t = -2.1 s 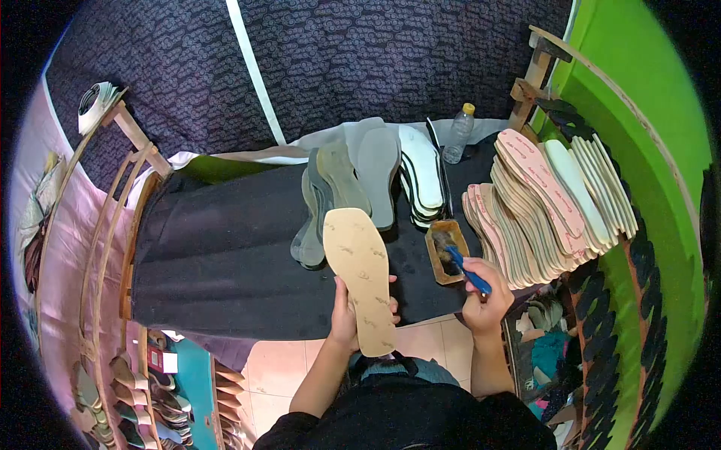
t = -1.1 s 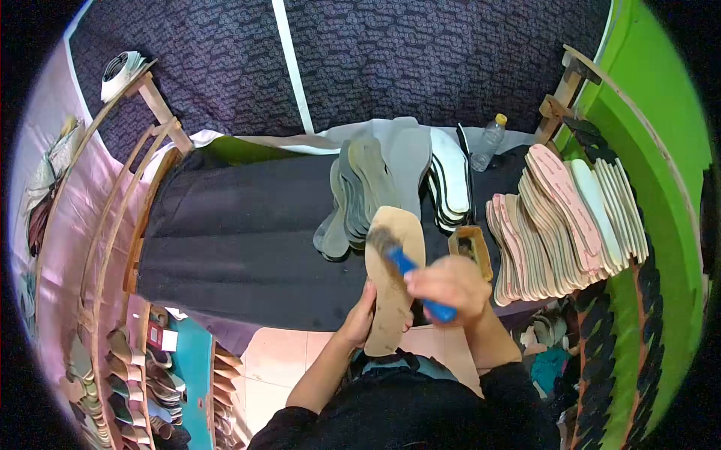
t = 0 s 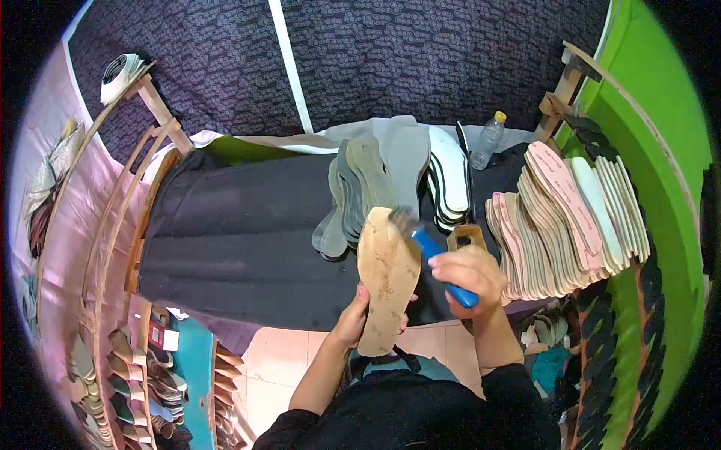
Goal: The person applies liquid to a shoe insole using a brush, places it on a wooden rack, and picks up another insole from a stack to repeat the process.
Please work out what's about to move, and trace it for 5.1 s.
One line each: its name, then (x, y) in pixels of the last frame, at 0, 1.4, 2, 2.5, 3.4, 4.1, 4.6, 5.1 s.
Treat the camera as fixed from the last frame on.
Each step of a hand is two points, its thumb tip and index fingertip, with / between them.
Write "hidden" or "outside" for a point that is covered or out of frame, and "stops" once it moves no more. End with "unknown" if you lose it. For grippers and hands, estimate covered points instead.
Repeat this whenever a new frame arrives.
blue-handled brush: (433, 253) (433, 274) (419, 325) (398, 312) (408, 284) (393, 312) (390, 301) (383, 311)
insole with tan underside: (388, 280) (377, 288) (370, 284) (362, 281) (360, 282) (360, 279) stops
left hand: (358, 280)/(404, 286) (346, 286)/(393, 287) (337, 283)/(388, 288) (326, 281)/(381, 278) (328, 283)/(384, 284) (331, 277)/(372, 265) (337, 280)/(377, 268) (341, 283)/(369, 269)
right hand: (443, 281)/(438, 270) (449, 293)/(444, 281) (435, 342)/(422, 337) (411, 336)/(402, 320) (418, 310)/(416, 299) (408, 336)/(402, 324) (403, 323)/(397, 313) (395, 330)/(387, 318)

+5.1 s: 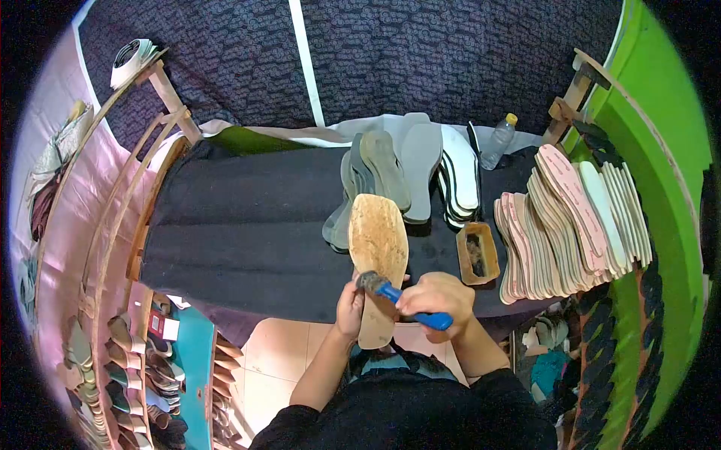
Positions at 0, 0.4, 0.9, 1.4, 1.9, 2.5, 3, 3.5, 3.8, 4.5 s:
blue-handled brush: (402, 299) (405, 301) (395, 337) (399, 345) (404, 332) (407, 317) (415, 326) (421, 280) (425, 293) (479, 246)
insole with tan underside: (379, 269) (380, 269) (366, 264) (348, 261) (351, 266) (354, 267) (353, 269) (369, 274) (364, 273) (386, 278)
left hand: (354, 274)/(382, 261) (351, 273)/(378, 256) (345, 268)/(374, 251) (326, 266)/(365, 247) (325, 269)/(365, 251) (329, 270)/(365, 249) (327, 270)/(363, 253) (348, 276)/(381, 267) (337, 276)/(372, 263) (361, 281)/(392, 270)
right hand: (414, 319)/(405, 307) (416, 318)/(409, 307) (409, 352)/(403, 348) (418, 363)/(404, 354) (421, 351)/(410, 342) (420, 338)/(415, 329) (432, 346)/(420, 336) (440, 306)/(430, 292) (448, 314)/(436, 295) (486, 275)/(488, 259)

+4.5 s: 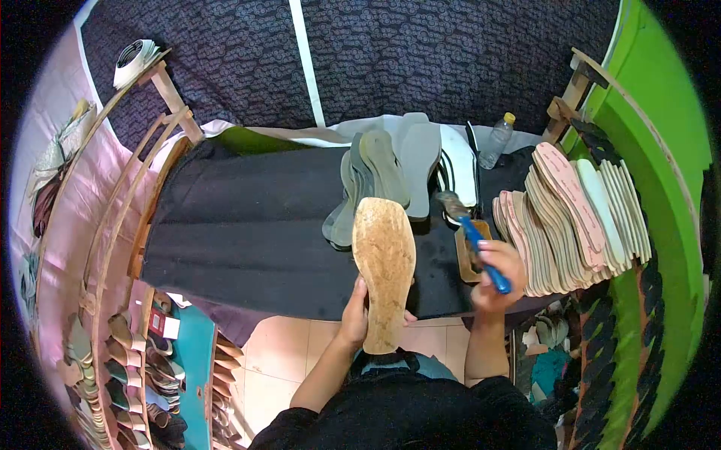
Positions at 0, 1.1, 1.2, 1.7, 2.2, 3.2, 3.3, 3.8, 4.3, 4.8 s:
blue-handled brush: (475, 241) (473, 261) stops
insole with tan underside: (384, 273) (289, 270) (261, 275) (134, 267) (87, 267) (92, 273) stops
left hand: (360, 276)/(390, 266) (272, 283)/(299, 254) (246, 293)/(264, 262) (139, 322)/(140, 312) (125, 355)/(126, 348) (127, 322)/(130, 316) (131, 309)/(136, 306) (213, 250)/(219, 258) (419, 227)/(427, 210) (426, 213)/(428, 205)
right hand: (482, 267)/(484, 252) (331, 337)/(331, 275) (300, 336)/(297, 267) (154, 295)/(144, 260) (91, 282)/(89, 261) (103, 266)/(101, 253) (120, 253)/(120, 246) (292, 243)/(293, 239) (430, 287)/(431, 282) (427, 290)/(428, 285)

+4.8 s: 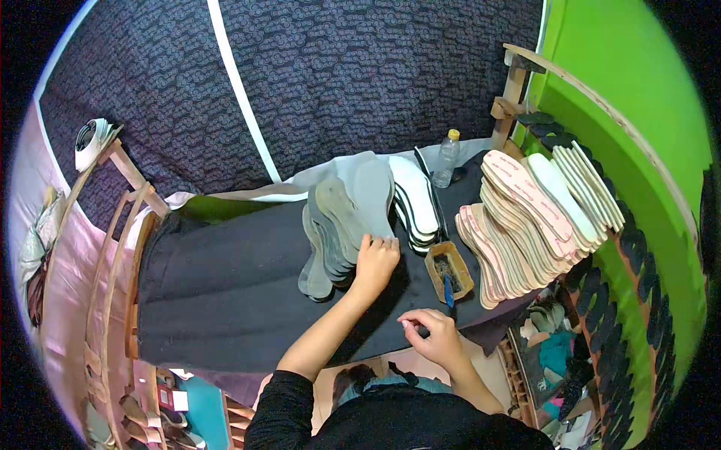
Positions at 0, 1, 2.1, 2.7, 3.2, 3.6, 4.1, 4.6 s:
blue-handled brush: (447, 285) (447, 285) (447, 285) (450, 281) (449, 290) (380, 340) (373, 334) (365, 297)
insole with tan underside: (375, 204) (371, 216) (350, 309) (350, 312) (356, 312) (361, 309) (366, 314) (366, 320)
left hand: (391, 250)/(391, 242) (336, 232)/(328, 220) (329, 309)/(382, 305) (325, 311)/(381, 308) (329, 315)/(386, 312) (332, 314)/(375, 308) (334, 323)/(371, 316) (340, 331)/(368, 320)
right hand: (406, 324)/(405, 319) (409, 318)/(406, 307) (441, 310)/(473, 277) (450, 296)/(451, 281) (453, 302)/(454, 288) (388, 361)/(381, 352) (381, 351)/(374, 344) (369, 324)/(363, 313)

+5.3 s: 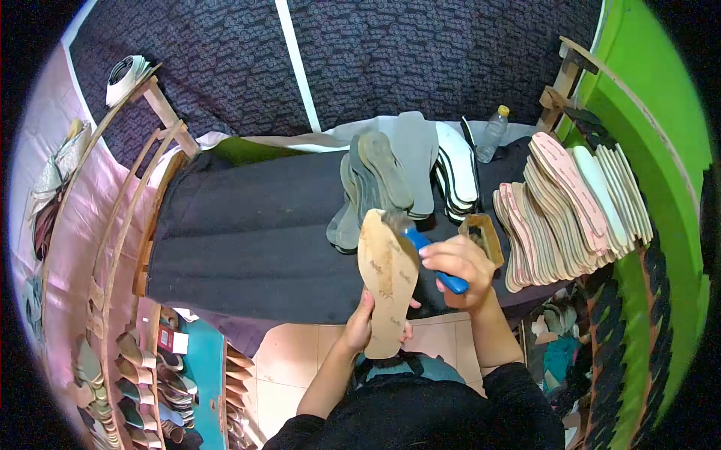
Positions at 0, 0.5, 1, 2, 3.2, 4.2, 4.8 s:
blue-handled brush: (426, 250) (437, 285) (430, 246) (417, 306) (408, 307) (402, 324) (408, 340)
insole with tan underside: (388, 282) (382, 278) (385, 277) (374, 268) (385, 276) (355, 262) (347, 264)
left hand: (363, 288)/(408, 292) (353, 281)/(407, 294) (360, 284)/(405, 285) (349, 273)/(395, 274) (362, 283)/(394, 279) (337, 270)/(379, 258) (324, 271)/(368, 256)
right hand: (438, 276)/(431, 264) (451, 304)/(440, 288) (444, 269)/(437, 256) (427, 323)/(421, 316) (417, 321)/(410, 314) (414, 343)/(402, 335) (418, 352)/(409, 343)

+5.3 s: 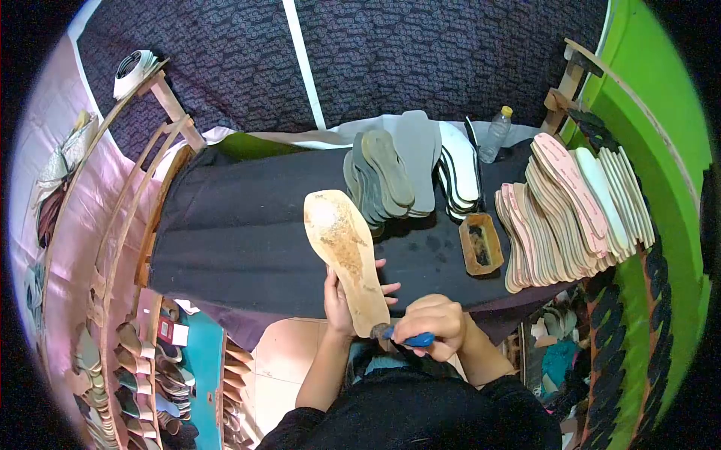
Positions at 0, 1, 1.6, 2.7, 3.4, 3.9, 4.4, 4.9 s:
blue-handled brush: (400, 335) (403, 307) (411, 270) (392, 307) (493, 254) (476, 251) (476, 251) hidden
insole with tan underside: (350, 262) (358, 268) (356, 270) (343, 272) (317, 273) (303, 271) (201, 285) (101, 258)
left hand: (327, 267)/(367, 252) (333, 275)/(355, 256) (334, 275)/(374, 267) (323, 278)/(354, 264) (297, 278)/(333, 260) (283, 277)/(321, 258) (193, 297)/(208, 272) (109, 322)/(113, 309)
right hand: (411, 343)/(403, 335) (417, 317)/(407, 306) (424, 297)/(418, 277) (407, 339)/(397, 321) (501, 272)/(499, 256) (474, 270)/(478, 244) (239, 330)/(235, 275) (120, 284)/(118, 254)

